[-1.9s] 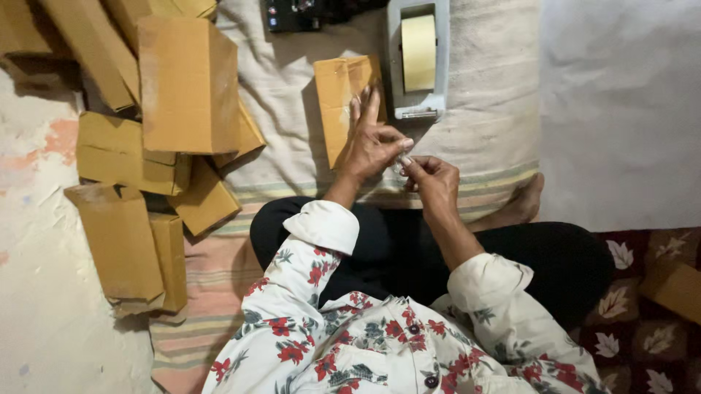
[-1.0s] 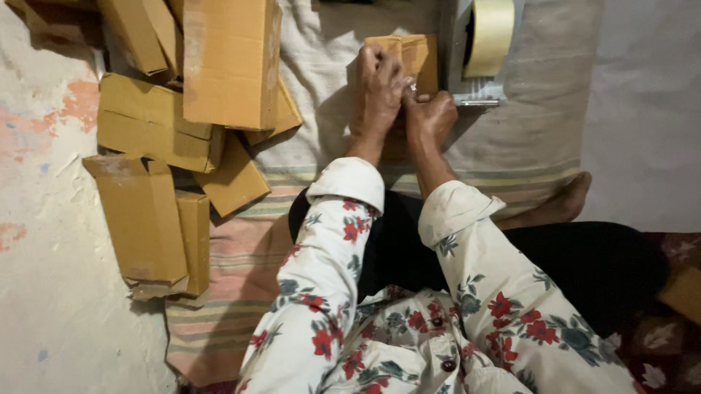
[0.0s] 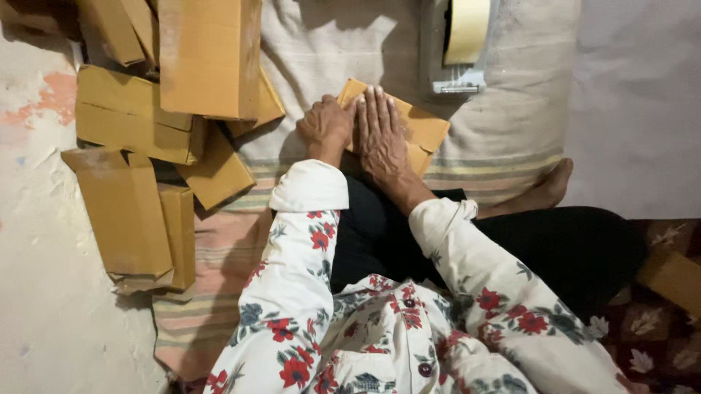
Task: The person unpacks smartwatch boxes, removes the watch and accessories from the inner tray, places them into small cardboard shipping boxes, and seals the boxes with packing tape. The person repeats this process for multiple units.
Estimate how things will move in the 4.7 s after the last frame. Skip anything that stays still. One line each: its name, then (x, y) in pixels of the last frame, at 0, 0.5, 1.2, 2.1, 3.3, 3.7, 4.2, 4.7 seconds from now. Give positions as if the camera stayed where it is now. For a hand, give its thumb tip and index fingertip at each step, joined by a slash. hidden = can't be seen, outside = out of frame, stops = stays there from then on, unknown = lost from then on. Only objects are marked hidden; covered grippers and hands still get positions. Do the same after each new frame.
small taped cardboard box: (394, 126) (402, 123) (401, 127) (388, 134) (373, 108) (369, 103) stops
strip of clear tape: hidden hidden (402, 128) (381, 154) hidden hidden hidden (362, 97)
left hand: (364, 96)/(332, 102) (361, 87)/(339, 101) (385, 171)/(400, 86) (356, 129)/(347, 83) (318, 74)/(315, 63) (315, 68)/(314, 58) (325, 68)/(316, 55) (343, 54)/(320, 33)
right hand: (362, 131)/(365, 91) (383, 151)/(373, 117) (401, 171)/(445, 111) (435, 147)/(425, 114) (334, 116)/(337, 64) (341, 142)/(354, 62) (347, 144)/(337, 62) (345, 125)/(397, 74)

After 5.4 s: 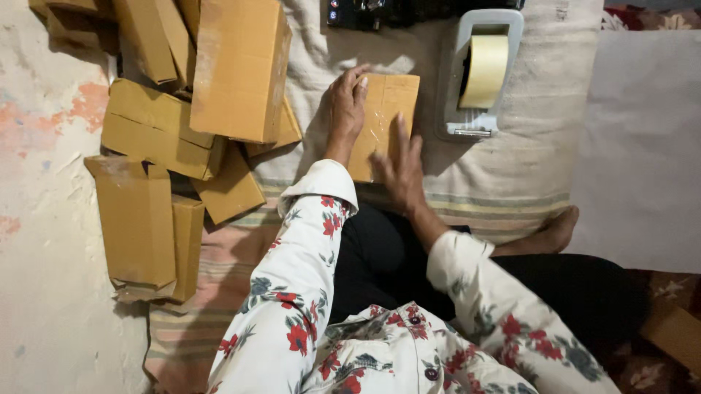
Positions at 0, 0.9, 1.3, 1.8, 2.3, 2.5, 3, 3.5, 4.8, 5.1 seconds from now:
small taped cardboard box: (383, 127) (369, 101) (391, 133) (387, 139) (385, 139) (386, 150) (381, 140) (386, 133) (696, 233) (697, 220)
strip of clear tape: (379, 125) hidden hidden hidden hidden hidden (382, 152) (385, 145) hidden hidden
open cardboard box with flaps: (239, 70) (239, 70) (239, 70) (239, 70) (239, 70) (239, 70) (239, 70) (239, 70) (239, 70) (223, 60)
left hand: (365, 80)/(364, 67) (352, 123)/(327, 139) (356, 95)/(351, 90) (351, 94)/(345, 96) (372, 94)/(339, 91) (370, 101)/(347, 96) (373, 146)/(357, 128) (374, 151)/(371, 131) (347, 129)/(358, 122) (297, 118)/(245, 107)
right hand: (378, 155)/(403, 117) (385, 69)/(398, 30) (401, 162)/(444, 141) (356, 127)/(365, 89) (406, 157)/(446, 140) (413, 156)/(422, 152) (410, 189)/(402, 156) (420, 175)/(417, 150) outside (672, 181)/(649, 168)

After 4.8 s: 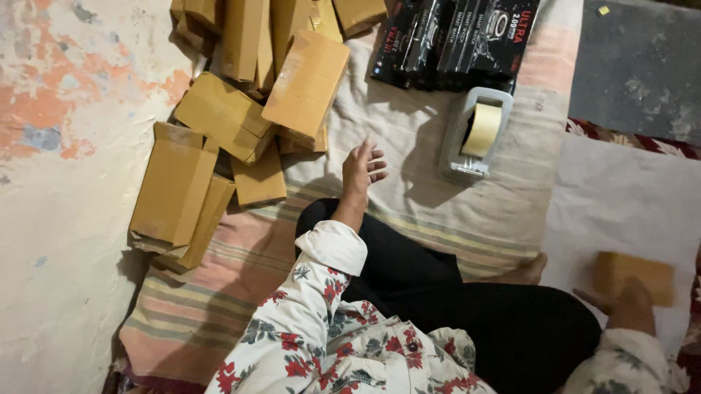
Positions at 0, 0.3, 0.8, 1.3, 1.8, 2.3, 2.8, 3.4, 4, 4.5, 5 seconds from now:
small taped cardboard box: (633, 279) (621, 262) stops
open cardboard box with flaps: (307, 84) (300, 68) (332, 76) (357, 105) (376, 133) (451, 142) (529, 158) (544, 144) stops
black smartwatch box lid: (391, 44) (391, 44) (391, 44) (391, 44) (391, 44) (391, 44) (391, 44) (388, 54) (386, 86) (425, 160) (409, 142)
white tray with smartwatch and orange strap: hidden hidden hidden hidden hidden hidden hidden hidden hidden (432, 171) (423, 158)
left hand: (368, 141)/(375, 143) (339, 116)/(308, 97) (346, 124)/(298, 78) (375, 132)/(369, 129) (396, 158)/(390, 160) (501, 223)/(489, 205) (396, 118)/(396, 106) (381, 72)/(364, 67) (368, 116)/(370, 118) (416, 165)/(415, 175) (405, 149)/(407, 161)
right hand: (673, 273)/(661, 277) (602, 212)/(588, 209) (449, 203)/(443, 196) (440, 206)/(442, 198) (433, 209)/(443, 174) (461, 196)/(479, 174) (526, 190)/(543, 192) (420, 216)/(414, 207) (434, 180)/(419, 177) (443, 170)/(440, 158) (445, 167)/(444, 158)

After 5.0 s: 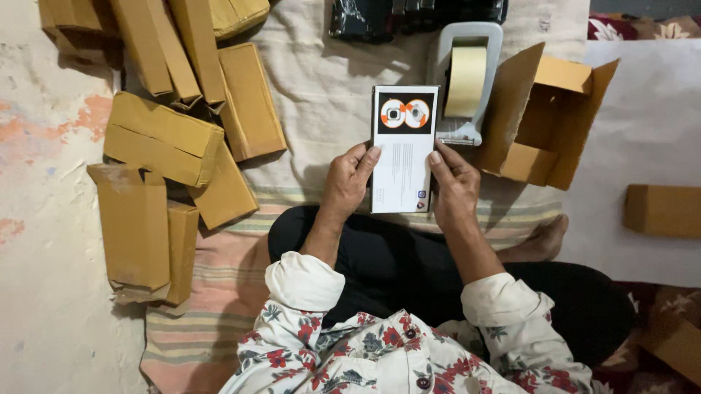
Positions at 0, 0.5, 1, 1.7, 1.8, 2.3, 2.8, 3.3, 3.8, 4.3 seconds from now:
black smartwatch box lid: (373, 149) (381, 143) (388, 156) (403, 160) (398, 170) (378, 150) (335, 118) (332, 133) stops
white tray with smartwatch and orange strap: (403, 149) (401, 146) (398, 156) (409, 160) (405, 170) (402, 157) (406, 142) (400, 131) (452, 135) (463, 145)
left hand: (376, 148)/(383, 157) (382, 150)/(377, 150) (392, 162)/(384, 158) (400, 176)/(385, 168) (407, 175)/(388, 146) (377, 149)/(381, 128) (345, 114)/(310, 99) (344, 167)/(353, 169) (380, 107)/(410, 108) (389, 128)/(414, 132)
right hand: (433, 155)/(432, 139) (390, 181)/(417, 143) (385, 188)/(403, 146) (395, 184)/(417, 140) (401, 185)/(407, 149) (435, 162)/(411, 151) (422, 155)/(417, 145) (410, 158)/(406, 140) (497, 149)/(504, 133) (383, 210)/(396, 155)

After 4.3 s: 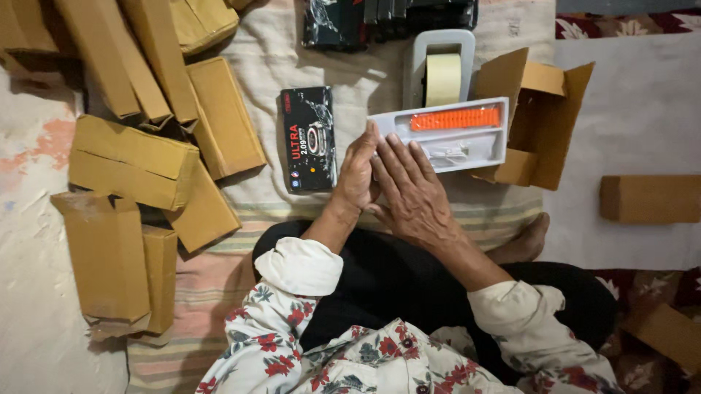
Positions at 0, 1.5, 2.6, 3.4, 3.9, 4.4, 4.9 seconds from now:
white tray with smartwatch and orange strap: (440, 138) (402, 111) (412, 186) (406, 181) (390, 166) (403, 124) (429, 129)
left hand: (365, 126)/(392, 128) (365, 124)/(356, 95) (386, 135)/(403, 154) (370, 127)/(393, 147) (351, 119)/(368, 145) (405, 157)/(390, 135) (415, 172)/(398, 160)
right hand: (366, 208)/(375, 153) (437, 143)/(475, 123) (428, 150)/(425, 142) (430, 156)/(414, 154) (406, 171)/(405, 171) (414, 169)/(412, 167) (430, 154)/(426, 149)

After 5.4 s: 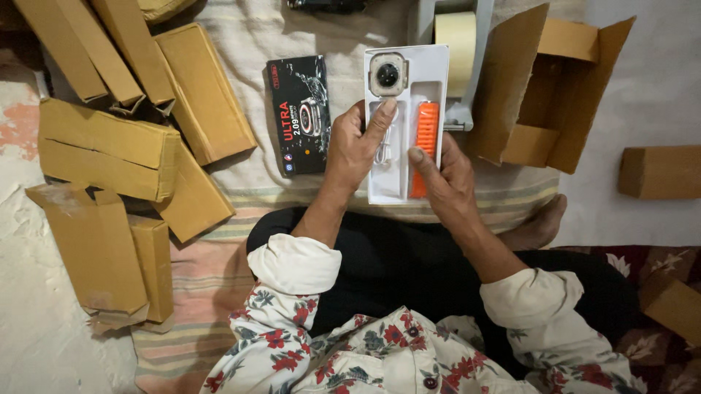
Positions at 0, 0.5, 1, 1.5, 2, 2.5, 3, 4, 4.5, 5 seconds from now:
white tray with smartwatch and orange strap: (406, 125) (412, 130) (397, 148) (412, 173) (413, 174) (414, 173) (410, 171) (415, 172) (424, 168) (423, 167)
left hand: (392, 104)/(393, 119) (397, 110)/(400, 120) (347, 97)/(370, 101) (366, 106)/(398, 120) (371, 105)/(395, 127) (417, 131)/(406, 123) (356, 103)/(391, 130) (369, 109)/(391, 138) (392, 119)/(400, 136) (389, 119)/(404, 130)
right hand: (413, 150)/(411, 144) (423, 146)/(416, 132) (423, 150)/(407, 148) (433, 141)/(417, 132) (433, 141)/(416, 136) (436, 142)/(425, 132) (431, 142)/(421, 142) (436, 143)/(422, 133) (447, 137)/(430, 129) (446, 137)/(429, 131)

